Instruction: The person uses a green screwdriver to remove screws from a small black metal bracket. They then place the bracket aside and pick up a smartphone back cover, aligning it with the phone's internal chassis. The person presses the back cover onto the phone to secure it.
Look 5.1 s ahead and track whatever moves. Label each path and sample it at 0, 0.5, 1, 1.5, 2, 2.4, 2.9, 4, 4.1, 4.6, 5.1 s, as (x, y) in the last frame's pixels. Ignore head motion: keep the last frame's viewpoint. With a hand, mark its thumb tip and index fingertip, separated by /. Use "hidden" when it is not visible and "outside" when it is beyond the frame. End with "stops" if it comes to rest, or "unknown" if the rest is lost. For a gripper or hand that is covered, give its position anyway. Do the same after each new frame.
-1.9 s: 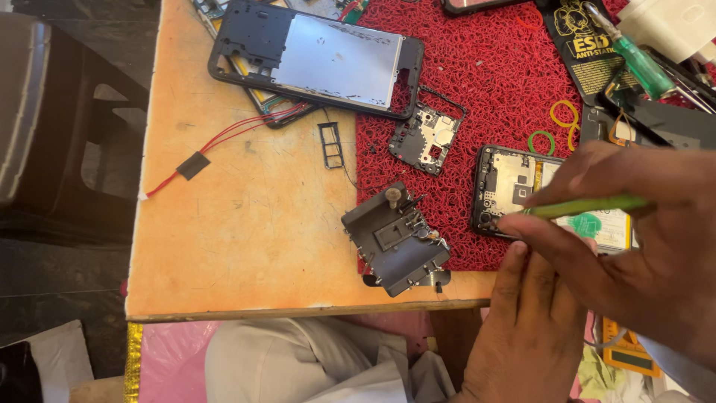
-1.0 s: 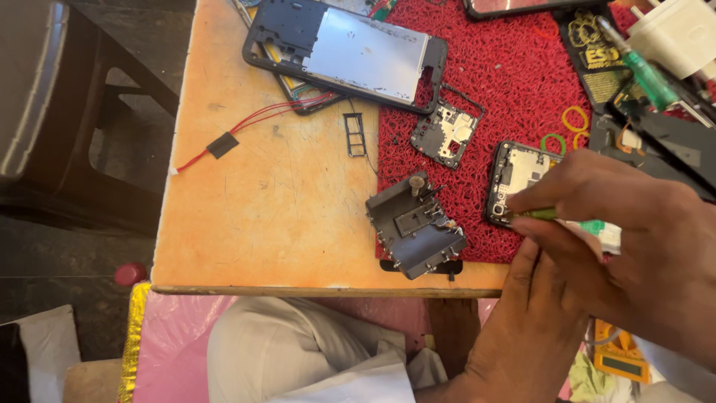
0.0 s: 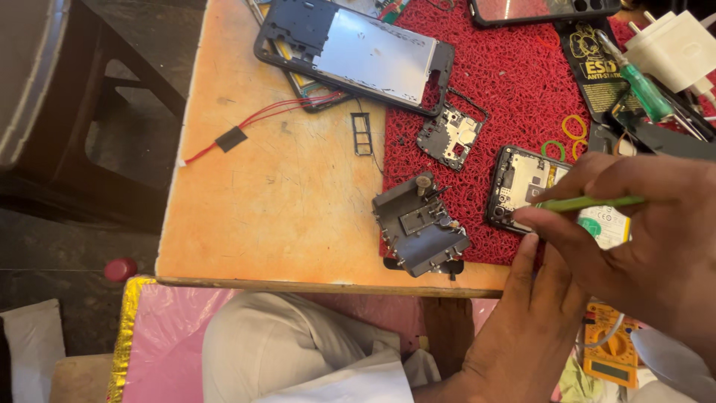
lime green screwdriver: (582, 203) (570, 205) (562, 208) (558, 211) (557, 215) (555, 208) (548, 215) (588, 196) (619, 167) (569, 93) (553, 108)
left hand: (559, 356)/(577, 262) (568, 327)/(574, 258) (564, 328)/(578, 258) (562, 325)/(573, 259) (570, 300)/(581, 238) (556, 320)/(562, 256) (562, 315)/(575, 251) (556, 307)/(567, 239) (553, 304)/(563, 239) (581, 317)/(573, 259) (593, 308)/(587, 289)
right hand: (529, 218)/(559, 212) (551, 221)/(595, 185) (545, 226)/(592, 223) (536, 221)/(589, 187) (524, 225)/(578, 209) (540, 215)/(578, 225) (517, 219)/(578, 226) (552, 214)/(560, 200) (598, 178)/(586, 161) (587, 115)/(582, 87) (635, 117)/(645, 81)

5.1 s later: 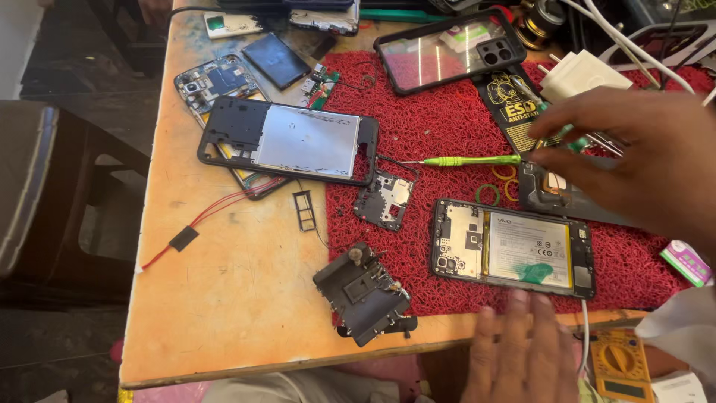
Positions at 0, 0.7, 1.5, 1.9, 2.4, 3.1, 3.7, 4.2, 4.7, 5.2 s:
black phone back cover: (587, 201) (586, 194) (636, 204) (610, 233) (560, 294) (579, 317) (597, 336) (586, 370) (544, 337) (531, 329)
thin black phone rim frame: hidden (600, 187) (658, 189) (622, 223) (567, 278) (594, 261) outside (672, 118) (546, 266) (544, 275)
left hand: (552, 341)/(543, 322) (526, 386)/(517, 372) (517, 401)/(507, 384) (569, 363)/(520, 265) (568, 368)/(465, 220) (600, 400)/(497, 234) outside/(482, 230) outside/(475, 246) outside/(445, 227) outside/(433, 230)
right hand: (538, 160)/(538, 130) (587, 232)/(577, 151) (659, 259)/(649, 171) (637, 297)/(626, 208) (612, 355)/(580, 271) (614, 285)/(573, 257) (707, 210)/(679, 189) outside/(709, 204) outside/(585, 365) (598, 398)/(582, 354)

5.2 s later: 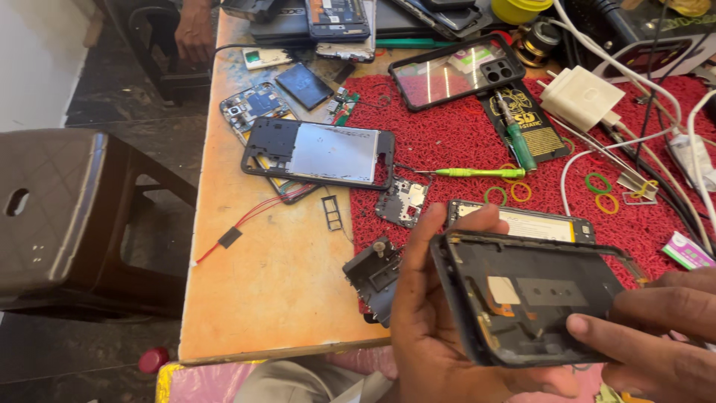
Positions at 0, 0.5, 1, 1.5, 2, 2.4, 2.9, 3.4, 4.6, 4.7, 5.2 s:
black phone back cover: (531, 300) (524, 295) (561, 313) (566, 310) (578, 251) (548, 233) (526, 192) (546, 203) (552, 171) stops
thin black phone rim frame: (537, 244) (529, 243) (546, 259) (551, 265) (591, 215) (559, 206) (526, 197) (545, 207) (598, 181) (604, 182) (605, 188)
left hand: (540, 381)/(440, 214) (579, 379)/(458, 208) (569, 392)/(474, 225) (569, 356)/(460, 228) (511, 288)/(483, 260) (501, 267)/(477, 245) (507, 292)/(482, 245) (517, 250)/(489, 213) (449, 203)/(463, 174) (450, 202)/(467, 171) (446, 198)/(466, 169)
right hand: (602, 372)/(582, 326) (585, 377)/(565, 335) (588, 353)/(560, 330) (606, 359)/(594, 282) (612, 259)/(596, 195) (568, 295)/(531, 197) (565, 216)/(515, 182) (577, 219)/(523, 190) (498, 209)/(489, 189) (496, 207)/(490, 190) (492, 212)/(488, 194)

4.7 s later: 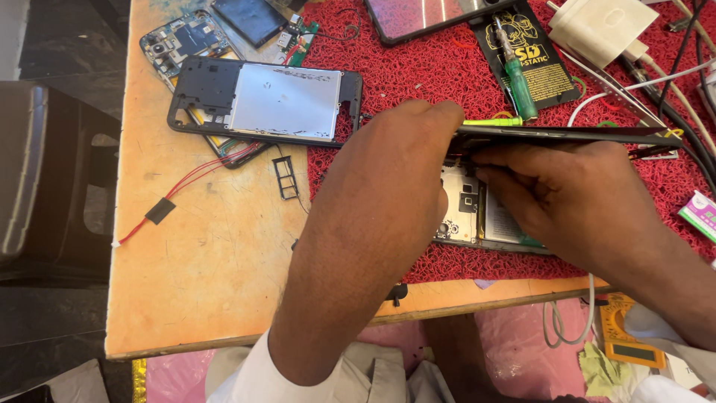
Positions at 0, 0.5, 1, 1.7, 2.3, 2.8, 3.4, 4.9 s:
black phone back cover: (559, 133) (555, 137) (554, 140) (555, 135) (549, 135) (543, 137) (539, 133) (526, 129)
thin black phone rim frame: (626, 148) (627, 157) (610, 158) (591, 149) (584, 146) (567, 147) (580, 139) (550, 142)
left hand: (425, 174)/(447, 134) (420, 169)/(446, 132) (419, 171)/(446, 135) (423, 173)/(443, 141) (421, 172)/(438, 150) (423, 177)/(439, 151) (417, 178)/(433, 150) (425, 182)/(431, 151)
right hand: (485, 177)/(479, 155) (480, 182)/(476, 160) (499, 197)/(477, 173) (488, 201)/(474, 174) (501, 202)/(472, 172) (493, 210)/(464, 177) (479, 197)/(478, 176) (485, 205)/(458, 176)

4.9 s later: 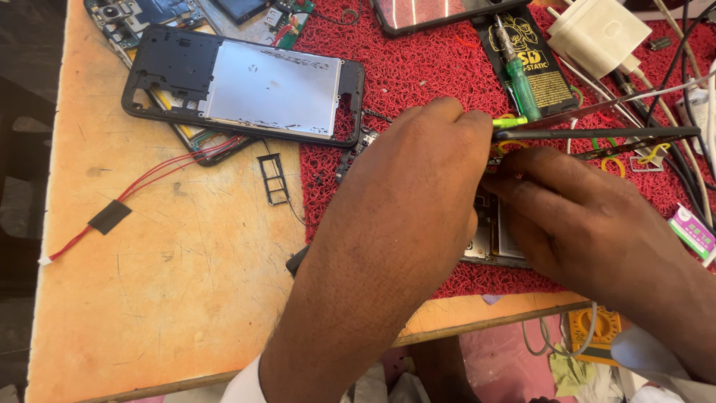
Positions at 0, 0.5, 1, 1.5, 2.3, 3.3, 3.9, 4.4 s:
black phone back cover: (587, 133) (591, 134) (597, 142) (603, 137) (601, 136) (597, 125) stops
thin black phone rim frame: (615, 149) (625, 147) (643, 153) (655, 144) (650, 143) (651, 130) (647, 132) (624, 139)
right hand: (511, 213)/(487, 181) (518, 211)/(486, 180) (512, 215)/(490, 190) (502, 201)/(493, 176) (507, 202)/(495, 174) (511, 204)/(494, 178) (509, 197)/(496, 176) (505, 201)/(496, 172)

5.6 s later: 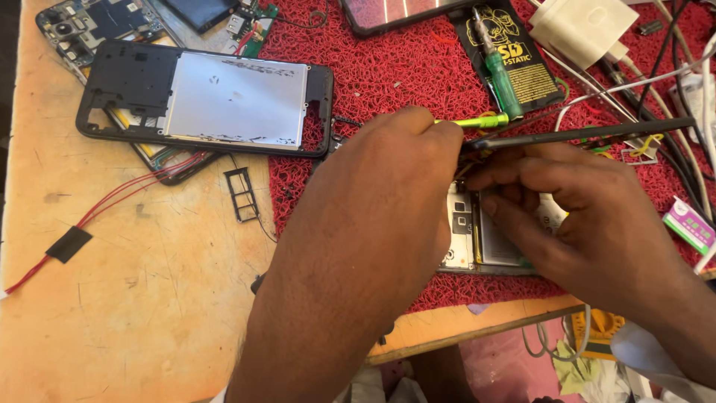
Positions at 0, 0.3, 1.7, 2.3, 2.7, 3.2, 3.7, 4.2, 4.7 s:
black phone back cover: (576, 134) (573, 130) (546, 175) (541, 181) (534, 203) (518, 208) (524, 202) (535, 209) (533, 219)
thin black phone rim frame: (610, 141) (603, 135) (541, 237) (422, 201) (505, 267) (421, 199) (429, 191) (451, 232) (429, 199)
left hand: (423, 195)/(435, 166) (423, 192)/(436, 162) (437, 229)/(465, 187) outside/(491, 359) outside/(484, 348) (494, 386)/(481, 378) (492, 381)/(480, 383) (484, 389)/(469, 376) (507, 372)/(495, 323)
right hand: (495, 210)/(477, 177) (493, 205)/(474, 174) (575, 223)/(557, 164) (578, 232)/(536, 131) (560, 260)/(522, 150) (520, 277)/(514, 161) (526, 263)/(516, 157) (559, 255)/(527, 164) (547, 278)/(511, 173)

